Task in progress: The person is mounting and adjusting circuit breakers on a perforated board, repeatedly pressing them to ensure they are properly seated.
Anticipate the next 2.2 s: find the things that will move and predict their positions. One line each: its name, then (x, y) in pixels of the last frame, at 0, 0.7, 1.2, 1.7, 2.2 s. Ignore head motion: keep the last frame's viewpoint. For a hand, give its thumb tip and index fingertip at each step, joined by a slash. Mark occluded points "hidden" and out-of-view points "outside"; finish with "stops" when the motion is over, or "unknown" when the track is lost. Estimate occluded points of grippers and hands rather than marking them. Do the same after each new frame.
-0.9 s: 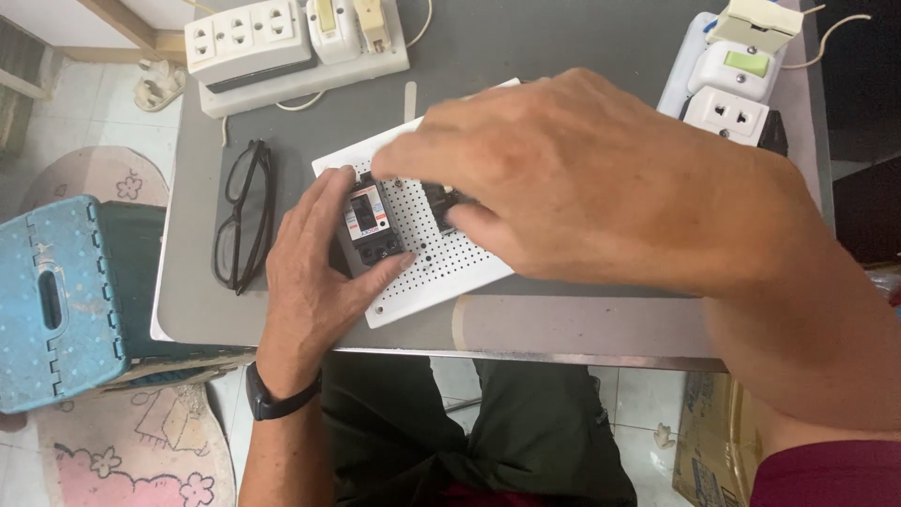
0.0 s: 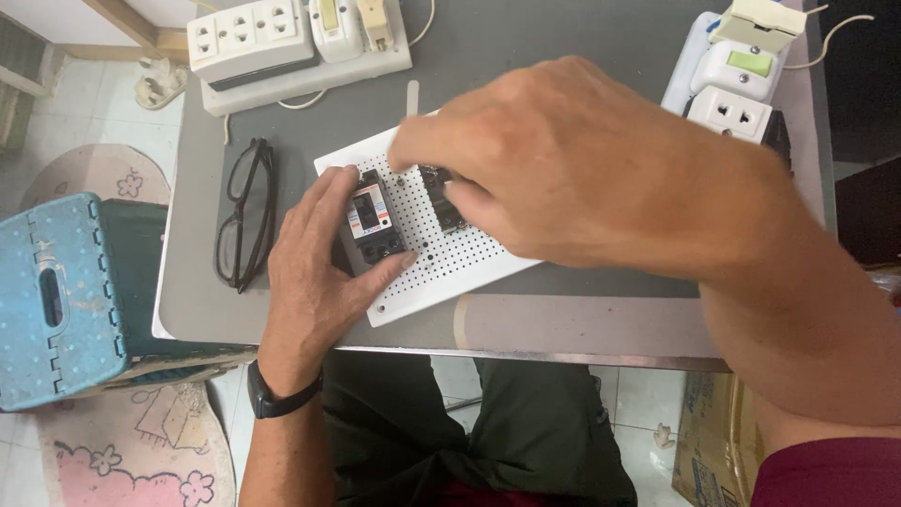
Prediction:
right hand: (468, 173)/(437, 180) (473, 184)/(428, 182) (496, 188)/(444, 189) (482, 185)/(427, 168) (477, 184)/(449, 181)

